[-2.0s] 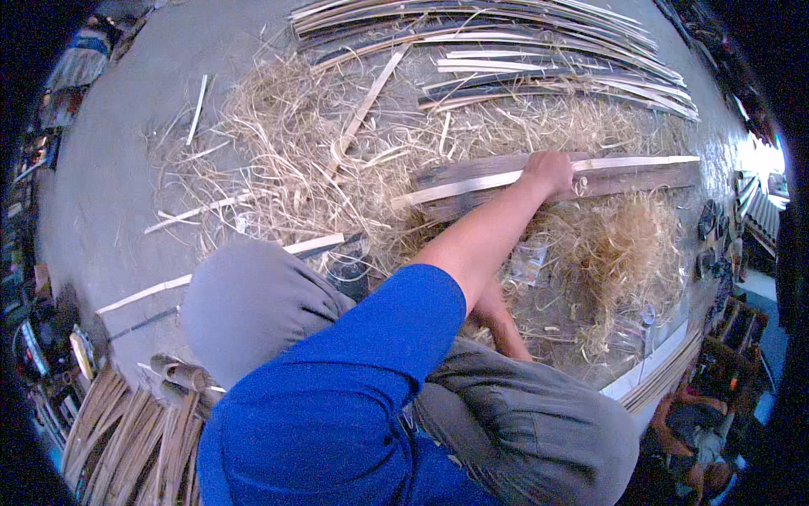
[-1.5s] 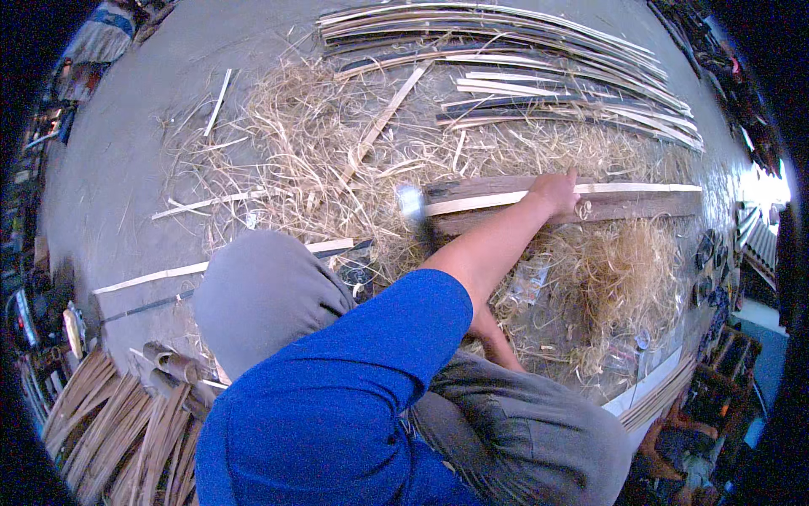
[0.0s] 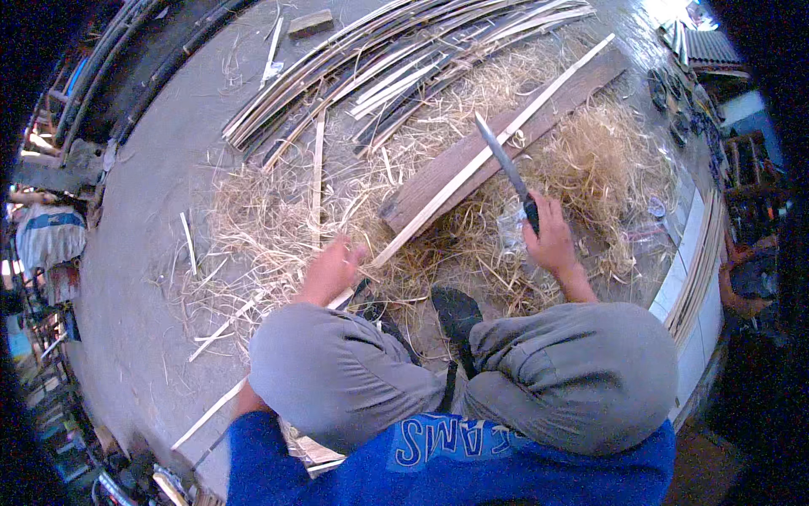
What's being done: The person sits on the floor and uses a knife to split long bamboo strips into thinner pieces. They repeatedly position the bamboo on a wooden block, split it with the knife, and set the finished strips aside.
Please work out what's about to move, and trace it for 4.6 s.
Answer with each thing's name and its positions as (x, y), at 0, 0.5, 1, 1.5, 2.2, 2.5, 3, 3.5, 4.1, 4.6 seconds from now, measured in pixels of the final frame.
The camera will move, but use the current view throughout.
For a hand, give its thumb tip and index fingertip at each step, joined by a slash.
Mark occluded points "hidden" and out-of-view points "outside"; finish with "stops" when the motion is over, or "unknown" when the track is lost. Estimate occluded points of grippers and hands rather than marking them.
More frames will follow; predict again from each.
long pale bamboo strip: (487, 152) (481, 152) (496, 157) (482, 158) (488, 150) (476, 164) (482, 157) (473, 159) (487, 166) (474, 165)
knife with black handle: (509, 171) (481, 184) (459, 204) (524, 171) (488, 186) (491, 177) (451, 208) (507, 154) (486, 189) (470, 195)
left hand: (354, 242)/(340, 233) (372, 257)/(373, 262) (367, 265)/(363, 270) (378, 232)/(381, 247) (379, 241)/(387, 252) (366, 264)/(369, 278) (362, 260)/(362, 271) (350, 267)/(350, 277) (351, 273)/(352, 286) (352, 273)/(349, 286)
right hand: (527, 220)/(535, 191) (486, 223)/(493, 209) (495, 218)/(497, 205) (531, 196)/(538, 178) (490, 227)/(495, 213) (503, 215)/(506, 203) (490, 225)/(490, 205) (518, 193)/(522, 180) (487, 225)/(493, 206) (499, 214)/(505, 199)

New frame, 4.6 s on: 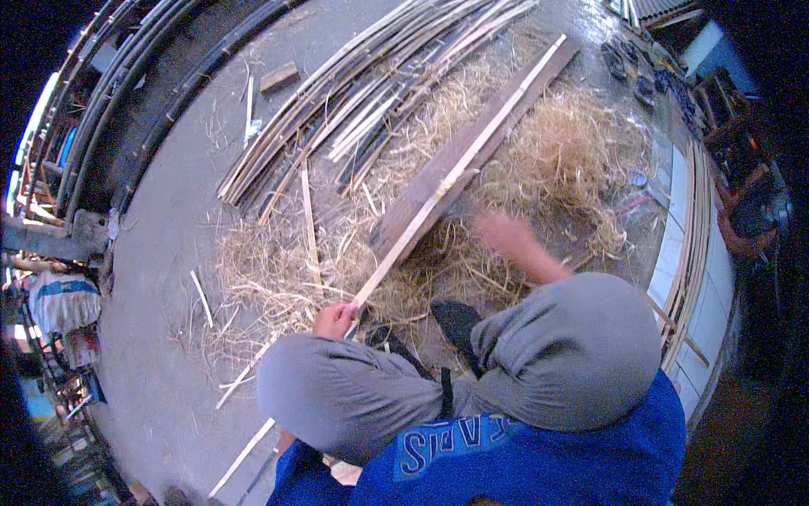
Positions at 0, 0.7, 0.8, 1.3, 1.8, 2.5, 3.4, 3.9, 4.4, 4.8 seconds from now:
long pale bamboo strip: (447, 182) (446, 187) (445, 190) (448, 188) (440, 192) (443, 193) (431, 201) (438, 190) stops
knife with black handle: (451, 211) (418, 257) (476, 180) (443, 213) (407, 269) (465, 200) (456, 192) (472, 183) (443, 212) (405, 275)
left hand: (356, 303)/(356, 316) (358, 306)/(359, 318) (358, 306)/(358, 319) (346, 316)/(348, 328) (365, 297)/(361, 308) (363, 301)/(361, 317) (356, 319)/(351, 325) (358, 296)/(363, 313) (356, 304)/(356, 318) (371, 289)/(364, 293)
right hand: (482, 223)/(485, 208) (465, 244)/(467, 230) (484, 219)/(486, 211) (487, 213)/(488, 202) (463, 239)/(466, 227) (472, 230)/(476, 217) (480, 221)/(482, 210) (486, 214)/(487, 204) (481, 222)/(483, 213) (454, 264)/(453, 251)

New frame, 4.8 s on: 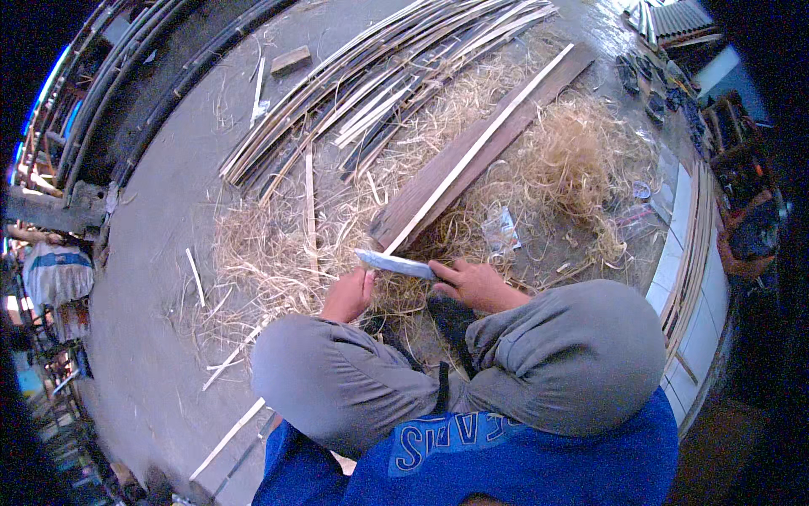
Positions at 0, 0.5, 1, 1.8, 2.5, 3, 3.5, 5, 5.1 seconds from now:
long pale bamboo strip: (444, 186) (443, 187) (435, 198) (440, 205) (433, 200) (430, 208) (422, 218) (414, 228) (412, 227)
knife with black handle: (406, 267) (404, 260) (462, 187) (561, 152) (449, 197) (453, 204) (449, 212) (463, 195) (443, 213)
left hand: (371, 279)/(363, 283) (367, 281)/(366, 292) (360, 286)/(363, 306) (354, 303)/(358, 316) (381, 273)/(380, 279) (362, 291)/(364, 306) (376, 267)/(381, 280) (359, 301)/(361, 315) (360, 298)/(362, 312)
right hand: (456, 259)/(456, 246) (450, 256)/(453, 239) (471, 230)/(477, 219) (546, 177)/(551, 177) (471, 226)/(474, 212) (496, 208)/(496, 194) (481, 233)/(485, 226) (477, 221)/(482, 213) (476, 225)/(480, 215)

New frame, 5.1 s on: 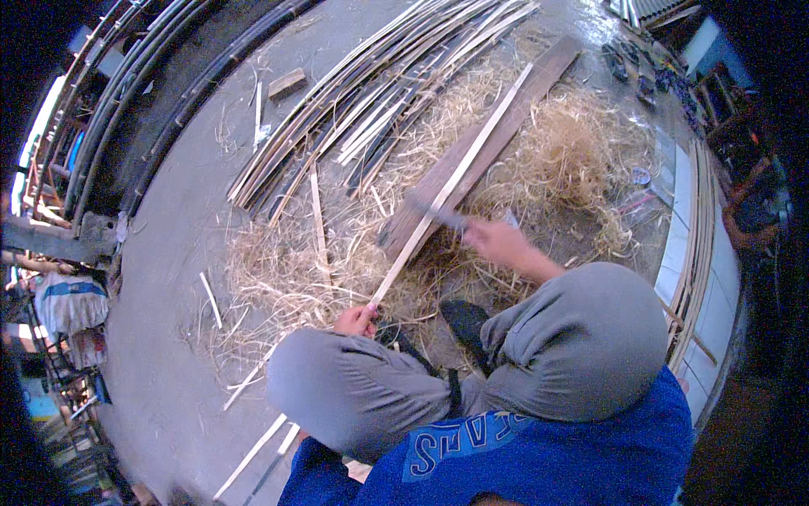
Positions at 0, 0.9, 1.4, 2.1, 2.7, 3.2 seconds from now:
long pale bamboo strip: (417, 234) (412, 223) (408, 242) (401, 257) (406, 246) (405, 249)
knife with black handle: (446, 218) (462, 187) (409, 268) (455, 204) (541, 149) (522, 149)
left hand: (371, 307)/(373, 321) (377, 285)/(378, 302) (375, 288)/(382, 310) (356, 319)/(361, 333) (374, 291)/(369, 300) (374, 296)/(378, 314)
right hand: (479, 227)/(483, 217) (498, 205)/(502, 204) (449, 267)/(446, 249) (481, 227)/(484, 217) (530, 176)/(538, 174) (510, 184)/(517, 181)

